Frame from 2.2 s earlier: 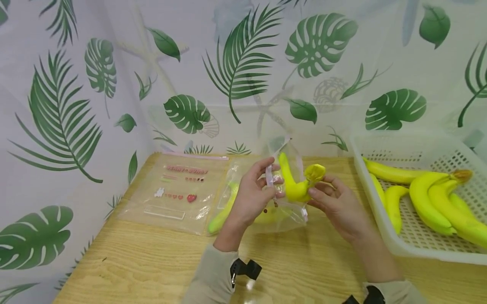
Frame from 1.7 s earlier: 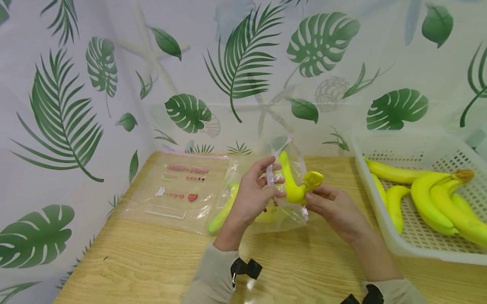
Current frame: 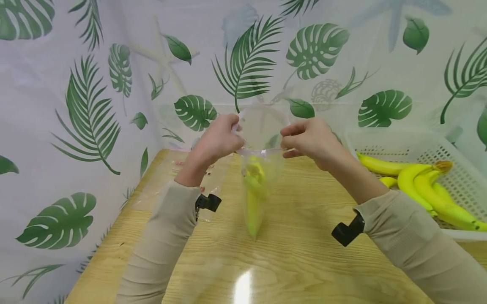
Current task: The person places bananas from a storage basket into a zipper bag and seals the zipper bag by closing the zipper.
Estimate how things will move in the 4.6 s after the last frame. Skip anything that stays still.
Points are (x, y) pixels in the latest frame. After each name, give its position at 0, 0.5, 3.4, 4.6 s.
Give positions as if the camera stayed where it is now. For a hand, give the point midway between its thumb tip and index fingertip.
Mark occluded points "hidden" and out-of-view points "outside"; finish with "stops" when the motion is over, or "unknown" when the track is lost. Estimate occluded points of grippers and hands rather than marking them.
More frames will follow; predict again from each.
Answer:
clear zipper bag with red print: (260, 169) (250, 166) (272, 192) (270, 192)
small yellow banana bunch: (256, 179) (242, 180) (268, 205) (266, 205)
large yellow banana bunch: (422, 187) (422, 187) (418, 176) (381, 151)
single yellow banana with green tip: (253, 211) (234, 208) (230, 211) (229, 210)
left hand: (250, 136) (248, 134) (288, 168) (285, 167)
right hand: (285, 140) (278, 150) (405, 176) (387, 146)

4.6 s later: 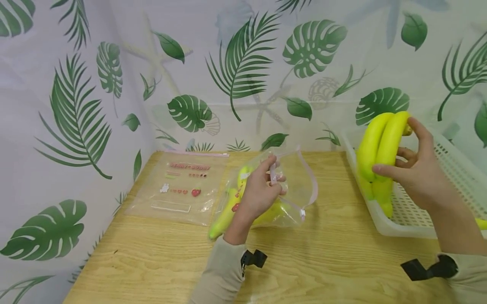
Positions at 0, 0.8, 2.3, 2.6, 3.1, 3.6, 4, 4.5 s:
clear zipper bag with red print: (268, 194) (264, 194) (264, 192) (263, 191) (260, 189) (259, 189) (259, 189) (269, 176)
small yellow banana bunch: (264, 208) (264, 209) (268, 210) (267, 210) (265, 208) (263, 209) (263, 210) (258, 191)
large yellow banana bunch: (382, 150) (334, 160) (321, 170) (318, 172) (311, 178) (293, 187) (293, 190) (280, 164)
single yellow banana with green tip: (226, 214) (226, 213) (227, 210) (227, 209) (226, 208) (224, 208) (223, 207) (245, 206)
left hand: (283, 168) (281, 168) (281, 165) (281, 165) (278, 163) (277, 161) (276, 162) (260, 138)
right hand: (387, 144) (344, 156) (329, 158) (324, 174) (322, 178) (312, 177) (309, 183) (304, 152)

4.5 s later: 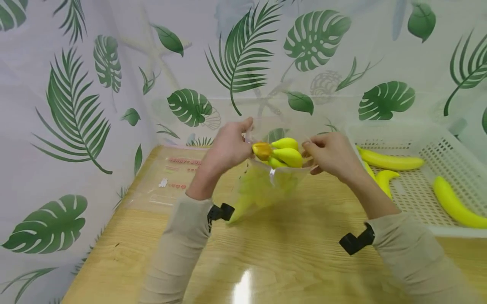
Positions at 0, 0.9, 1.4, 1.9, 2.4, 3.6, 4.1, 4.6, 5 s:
clear zipper bag with red print: (268, 173) (270, 157) (279, 169) (274, 167) (277, 172) (293, 168) (288, 182) (287, 185) (283, 178)
small yellow banana bunch: (257, 187) hidden hidden hidden hidden (263, 184) (262, 201) (262, 204) (255, 198)
large yellow banana bunch: (279, 160) (270, 153) (280, 167) (276, 162) (280, 163) (296, 170) (293, 186) (290, 184) (288, 184)
single yellow banana with green tip: (243, 203) (276, 203) (290, 210) (279, 208) (278, 211) hidden hidden hidden hidden
left hand: (260, 134) (249, 136) (265, 148) unknown
right hand: (305, 148) (300, 123) (293, 136) (297, 121) (283, 169) unknown

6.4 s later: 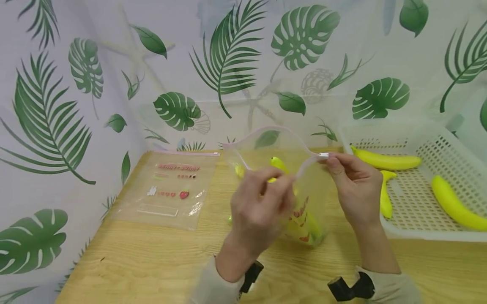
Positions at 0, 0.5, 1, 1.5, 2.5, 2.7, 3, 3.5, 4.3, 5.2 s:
clear zipper bag with red print: (282, 186) (278, 191) (277, 194) (282, 198) (291, 197) (291, 200) stops
small yellow banana bunch: (245, 209) (243, 214) (240, 214) (236, 214) hidden hidden hidden hidden (256, 220) (256, 212)
large yellow banana bunch: (295, 207) (303, 217) (300, 224) (297, 219) (294, 213) (295, 213) (295, 215) (295, 213) (290, 212) (291, 212)
left hand: (290, 175) (317, 170) (311, 173) (302, 171) (291, 166) (292, 165) (297, 171) (297, 171) (274, 167) (249, 163)
right hand: (327, 158) (321, 171) (313, 173) (329, 163) (345, 150) (322, 160) (313, 168) (315, 169) (318, 167) (331, 165)

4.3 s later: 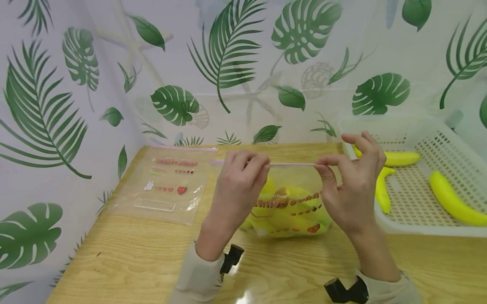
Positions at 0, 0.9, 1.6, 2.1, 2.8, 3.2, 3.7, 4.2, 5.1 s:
clear zipper bag with red print: (285, 198) (288, 197) (291, 189) (289, 183) (287, 175) (286, 176) (283, 178) (284, 175) (282, 173)
small yellow banana bunch: (255, 215) (255, 207) (256, 208) (255, 207) (259, 195) (260, 193) (263, 181) stops
large yellow banana bunch: (289, 208) (291, 208) (292, 204) (287, 200) (285, 192) (285, 185) (286, 169) (285, 165) (284, 163)
single yellow banana with green tip: hidden hidden hidden hidden (299, 214) (298, 217) (293, 213) (291, 208) (293, 203)
left hand: (274, 162) (248, 159) (238, 153) (261, 173) (281, 186) (269, 181) (267, 178) (275, 176) (280, 175)
right hand: (319, 163) (331, 160) (340, 156) (315, 186) (299, 183) (304, 173) (306, 169) (294, 174) (295, 168)

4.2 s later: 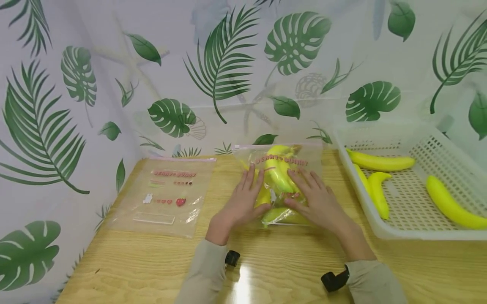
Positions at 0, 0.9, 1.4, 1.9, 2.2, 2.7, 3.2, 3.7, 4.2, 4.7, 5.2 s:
clear zipper bag with red print: (164, 194) (164, 194) (164, 194) (164, 194) (164, 194) (164, 194) (161, 194) (161, 199) (164, 207) (171, 202) (168, 199)
left hand: (272, 184) (277, 183) (263, 177) (265, 179) (251, 175) (194, 189) (180, 206) (172, 212) (165, 219) (174, 215) (170, 210)
right hand: (291, 182) (293, 175) (296, 174) (300, 176) (297, 175) (294, 176) (277, 181) (209, 217) (204, 220) (204, 227) (197, 232)

